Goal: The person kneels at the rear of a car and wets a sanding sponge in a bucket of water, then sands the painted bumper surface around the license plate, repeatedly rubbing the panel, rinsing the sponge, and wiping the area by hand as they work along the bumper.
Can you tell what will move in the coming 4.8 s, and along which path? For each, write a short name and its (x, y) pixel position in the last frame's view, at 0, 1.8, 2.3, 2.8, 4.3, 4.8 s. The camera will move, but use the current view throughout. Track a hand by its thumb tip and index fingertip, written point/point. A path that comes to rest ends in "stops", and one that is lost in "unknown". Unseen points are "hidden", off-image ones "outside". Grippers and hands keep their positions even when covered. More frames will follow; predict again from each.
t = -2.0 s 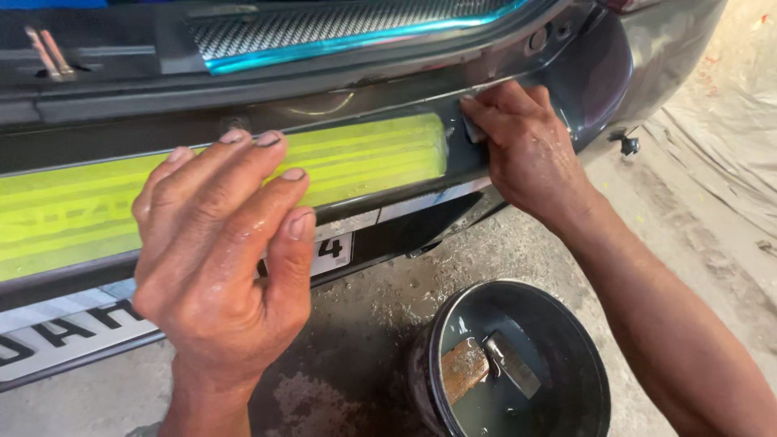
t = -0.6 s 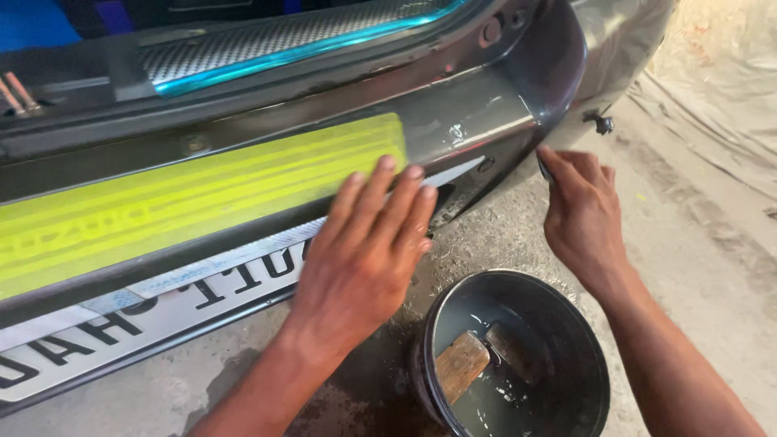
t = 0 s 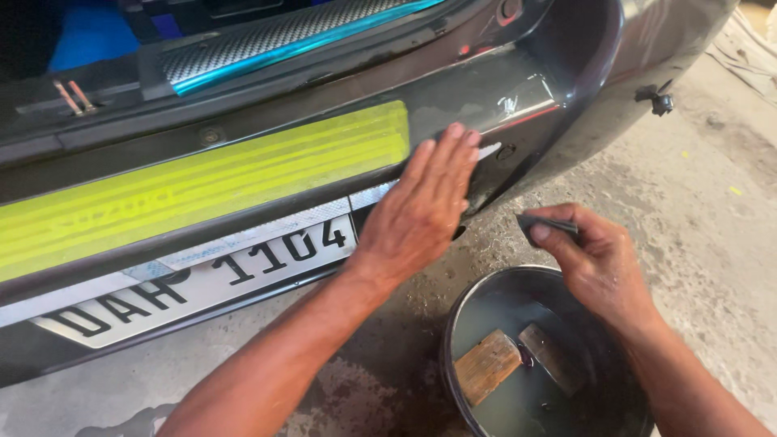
small dark gray sanding pad: (544, 226) hidden hidden hidden (317, 299) (220, 240)
left hand: (469, 203)/(472, 144) (247, 382)/(244, 361) (232, 368)/(231, 344) (189, 386)/(189, 364) (336, 311)/(335, 280) (239, 236)/(222, 228)

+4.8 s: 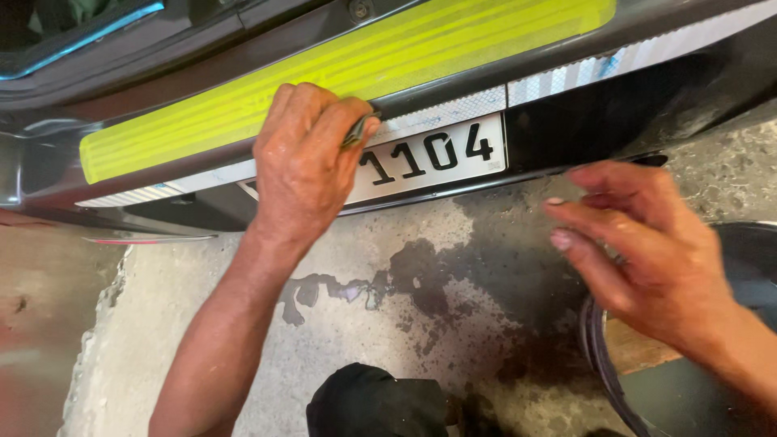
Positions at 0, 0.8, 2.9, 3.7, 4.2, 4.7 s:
small dark gray sanding pad: (357, 129) hidden hidden (384, 130) (542, 138) outside
left hand: (376, 127)/(359, 116) (492, 79)/(477, 88) (448, 94)/(443, 94) (402, 114)/(419, 96) (422, 106)/(422, 102) (761, 169)/outside
right hand: (558, 244)/(554, 215) (631, 209)/(634, 180) (681, 187)/(696, 167) (610, 222)/(613, 188) (615, 219)/(621, 189) (737, 195)/outside

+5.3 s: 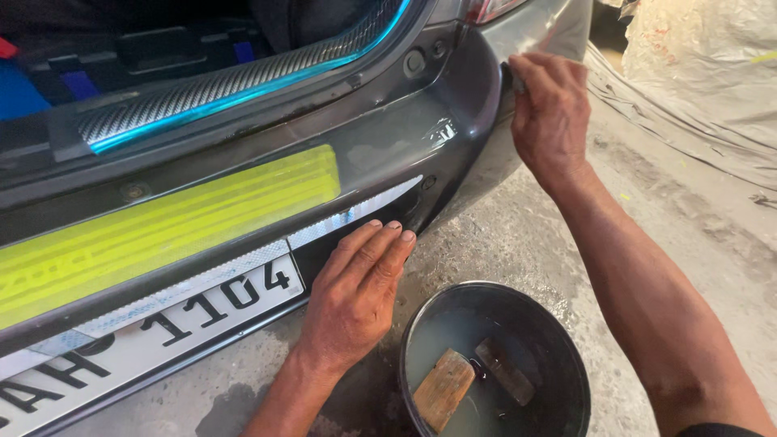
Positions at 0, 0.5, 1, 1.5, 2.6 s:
left hand: (397, 267)/(409, 234) (417, 224)/(407, 175) (408, 262)/(402, 237) (402, 277)/(399, 259) (405, 296)/(402, 276)
right hand: (525, 81)/(515, 52) (498, 119)/(478, 100) (426, 175)/(384, 158) (412, 180)/(369, 162) (431, 149)/(405, 127)

